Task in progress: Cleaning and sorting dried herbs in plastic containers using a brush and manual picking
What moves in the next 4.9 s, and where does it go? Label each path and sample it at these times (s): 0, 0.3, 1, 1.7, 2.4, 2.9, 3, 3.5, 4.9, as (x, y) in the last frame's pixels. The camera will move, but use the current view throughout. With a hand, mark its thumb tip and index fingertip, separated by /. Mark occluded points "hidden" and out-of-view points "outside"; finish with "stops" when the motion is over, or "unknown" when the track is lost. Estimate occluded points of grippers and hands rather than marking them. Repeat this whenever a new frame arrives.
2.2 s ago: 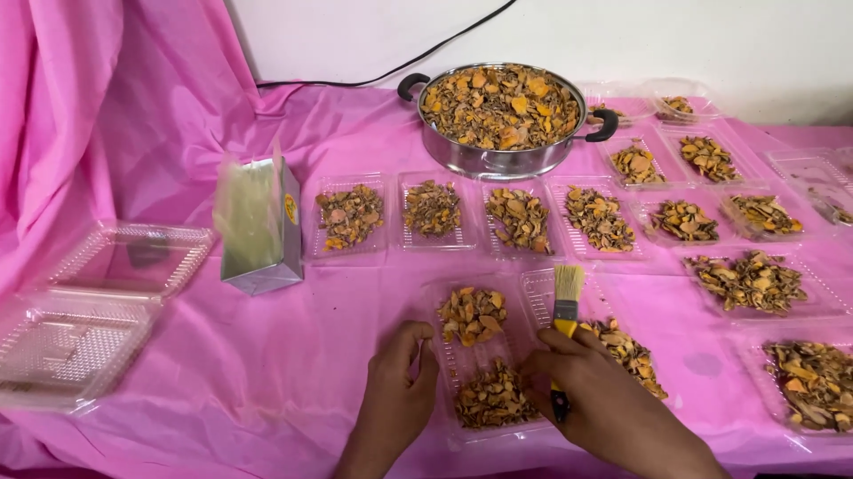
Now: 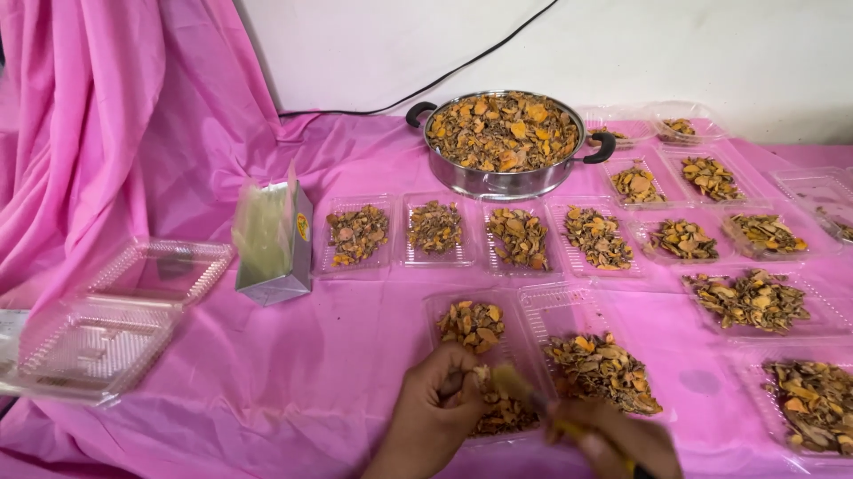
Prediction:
yellow-handled paintbrush: (562, 423) (558, 428) (536, 387) (546, 437) (564, 437) (580, 440) (590, 421) (530, 367) (572, 390)
pale dried herb slice: (478, 374) (480, 373) (498, 391) (487, 379) (476, 347) hidden hidden hidden hidden
left hand: (486, 384)/(478, 391) (476, 386)/(476, 390) (495, 391)/(499, 390) (479, 382)/(493, 380) (467, 354)/(477, 349) (452, 311)/(453, 320) (447, 319)/(457, 313) (449, 384)/(461, 376) (492, 394)/(487, 403)
right hand: (563, 447)/(544, 434) (605, 439)/(563, 426) (508, 403)/(504, 392) (546, 420)/(529, 436) (558, 420)/(553, 445) (583, 425)/(566, 446) (589, 468)/(574, 426) (538, 421)/(500, 416) (539, 407)/(527, 359)

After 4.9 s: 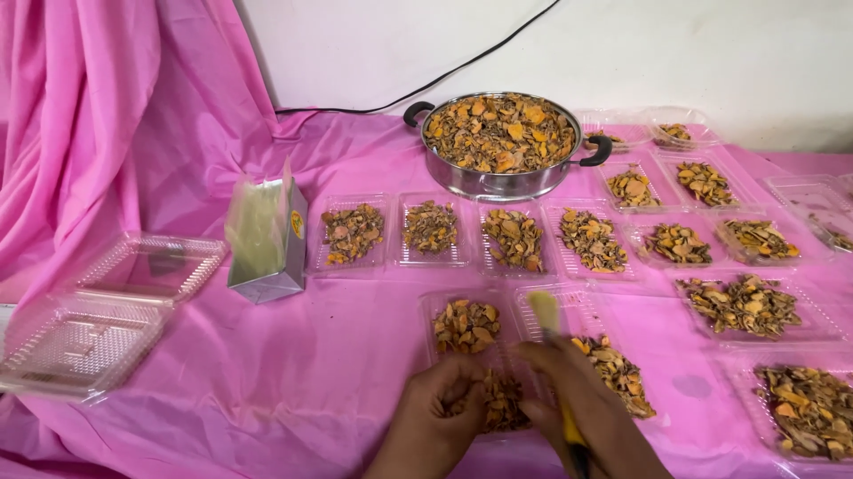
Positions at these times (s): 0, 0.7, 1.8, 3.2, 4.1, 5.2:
yellow-handled paintbrush: (564, 386) (559, 415) (533, 381) (573, 428) (569, 404) (558, 381)
small orange dried herb slice: hidden hidden (504, 378) (459, 309) hidden hidden
left hand: (484, 389)/(479, 398) (475, 379)/(466, 391) (499, 389)/(498, 395) (456, 326)/(449, 330) (484, 411)/(477, 415) (520, 390)/(521, 398)
right hand: (530, 402)/(519, 354) (555, 408)/(550, 427) (507, 388)/(508, 385) (582, 431)/(565, 405) (557, 409)/(534, 395) (523, 394)/(525, 379)

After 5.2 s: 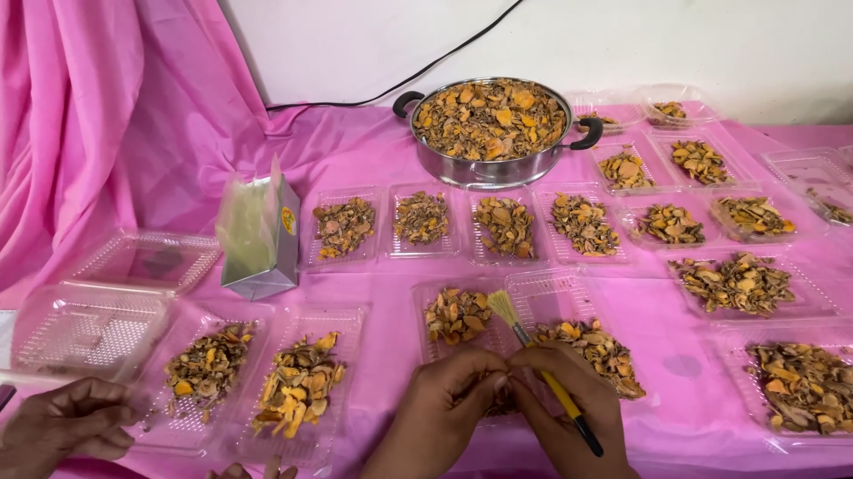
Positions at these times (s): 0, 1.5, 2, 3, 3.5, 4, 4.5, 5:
yellow-handled paintbrush: (544, 370) (526, 428) (537, 375) (550, 415) (534, 449) (601, 439) (530, 366) (508, 367)
small orange dried herb slice: hidden (469, 364) (473, 366) (465, 372) (468, 359) (446, 299) hidden hidden
left hand: (506, 380)/(507, 388) (470, 378)/(463, 383) (469, 374)/(465, 384) (464, 379)/(466, 394) (468, 366)/(469, 380) (444, 319)/(453, 323) (445, 338)/(455, 334) (443, 342)/(450, 349)
right hand: (510, 383)/(511, 369) (520, 461)/(515, 415) (516, 386)/(501, 367) (539, 403)/(538, 393) (522, 451)/(515, 421) (597, 451)/(589, 412) (506, 399)/(487, 393) (481, 405)/(491, 410)

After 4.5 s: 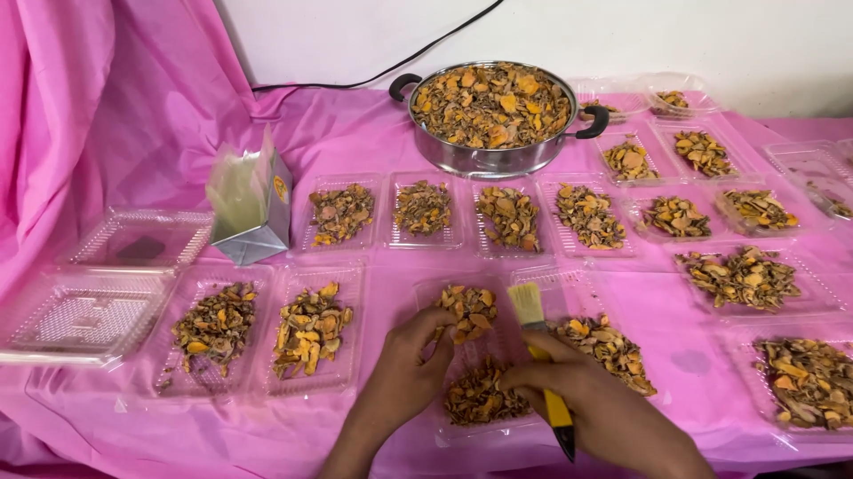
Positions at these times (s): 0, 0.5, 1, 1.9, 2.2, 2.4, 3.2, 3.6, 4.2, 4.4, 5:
yellow-handled paintbrush: (544, 366) (520, 367) (512, 368) (522, 371) (517, 368) (520, 370) (518, 381) (527, 372) (507, 380) (509, 380) (524, 400)
thin yellowish dried herb slice: hidden hidden hidden hidden hidden hidden hidden (477, 368) (471, 363) (470, 361) (464, 353)
left hand: (453, 336)/(463, 332) (451, 341)/(459, 348) (450, 343)/(461, 347) (468, 363)/(477, 361) (476, 387)/(479, 376) (478, 386)/(482, 380) (449, 381)/(470, 386) (447, 381)/(480, 374) (467, 374)/(484, 372) (469, 373)/(478, 380) (459, 363)/(478, 363)
right hand: (518, 400)/(499, 394) (493, 407)/(503, 411) (493, 410)/(505, 418) (494, 402)/(498, 404) (486, 394)/(493, 392) (484, 392)/(488, 388) (490, 407)/(472, 369) (490, 402)/(483, 372) (484, 382)/(476, 371) (480, 388)/(479, 364) (506, 404)/(512, 368)

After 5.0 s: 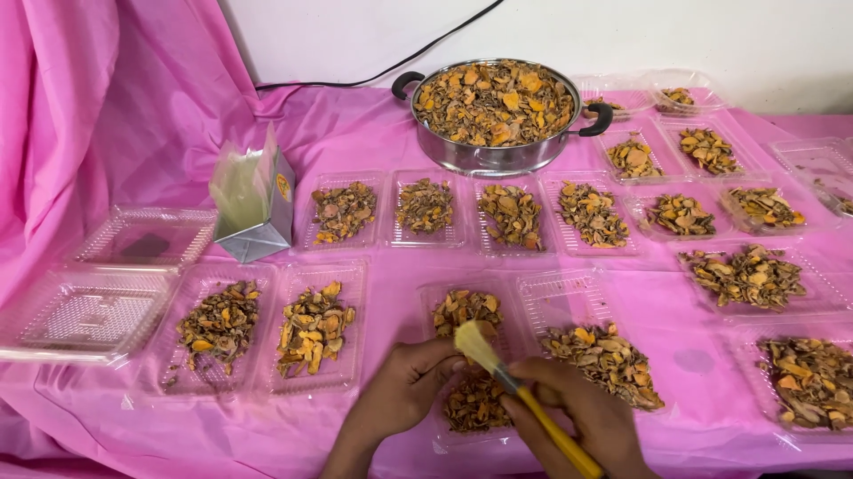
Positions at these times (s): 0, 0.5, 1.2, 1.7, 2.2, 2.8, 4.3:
yellow-handled paintbrush: (526, 399) (527, 407) (553, 392) (503, 360) (530, 386) (506, 437) (539, 427)
left hand: (461, 362)/(480, 363) (459, 356)/(474, 355) (457, 356)/(471, 358) (466, 373)/(462, 386) (459, 372)/(452, 383) (455, 367)/(454, 375) (433, 335)/(448, 326)
right hand: (508, 404)/(514, 368) (514, 409)/(511, 384) (531, 393)/(519, 368) (473, 359)/(465, 358) (508, 390)/(512, 350) (500, 455)/(490, 422) (520, 430)/(509, 412)

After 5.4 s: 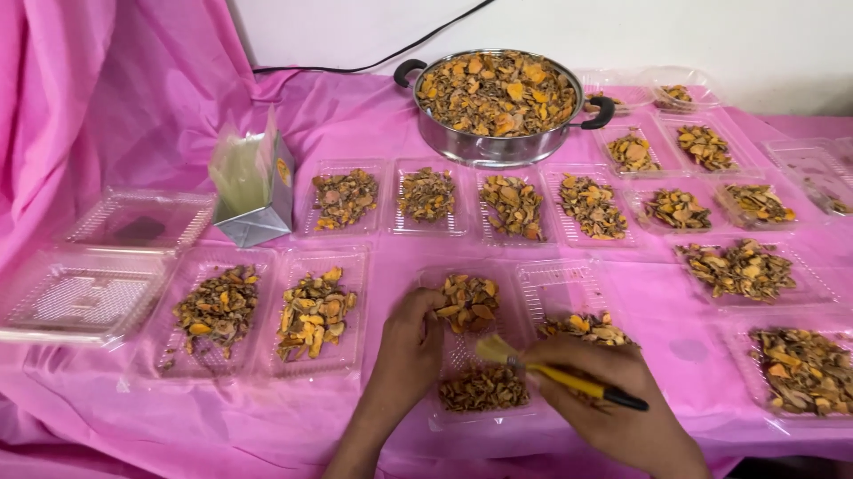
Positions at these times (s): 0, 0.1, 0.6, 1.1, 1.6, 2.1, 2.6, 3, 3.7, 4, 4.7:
yellow-handled paintbrush: (557, 374) (547, 373) (596, 400) (595, 403) (534, 352) (530, 351) (531, 428) (559, 414) (548, 366) (529, 351) (534, 350)
small brown dried herb piece: hidden hidden hidden hidden (493, 358) (493, 353) (479, 340) (483, 343) hidden hidden hidden
left hand: (432, 319)/(449, 313) (433, 320)/(450, 313) (478, 360)/(474, 373) (471, 380)/(462, 393) (493, 368)/(487, 378) (491, 362)/(495, 366) (474, 357)/(479, 358) (479, 358)/(483, 359) (477, 365)/(479, 372) (485, 367)/(490, 377) (492, 376)/(498, 377)
right hand: (524, 383)/(519, 360) (527, 390)/(519, 367) (588, 401)/(576, 381) (584, 405)/(573, 388) (501, 371)/(503, 357) (501, 358)/(502, 357) (545, 412)/(526, 403) (569, 405)/(549, 391) (542, 380)/(525, 358) (517, 376)/(505, 357) (507, 362)/(508, 364)

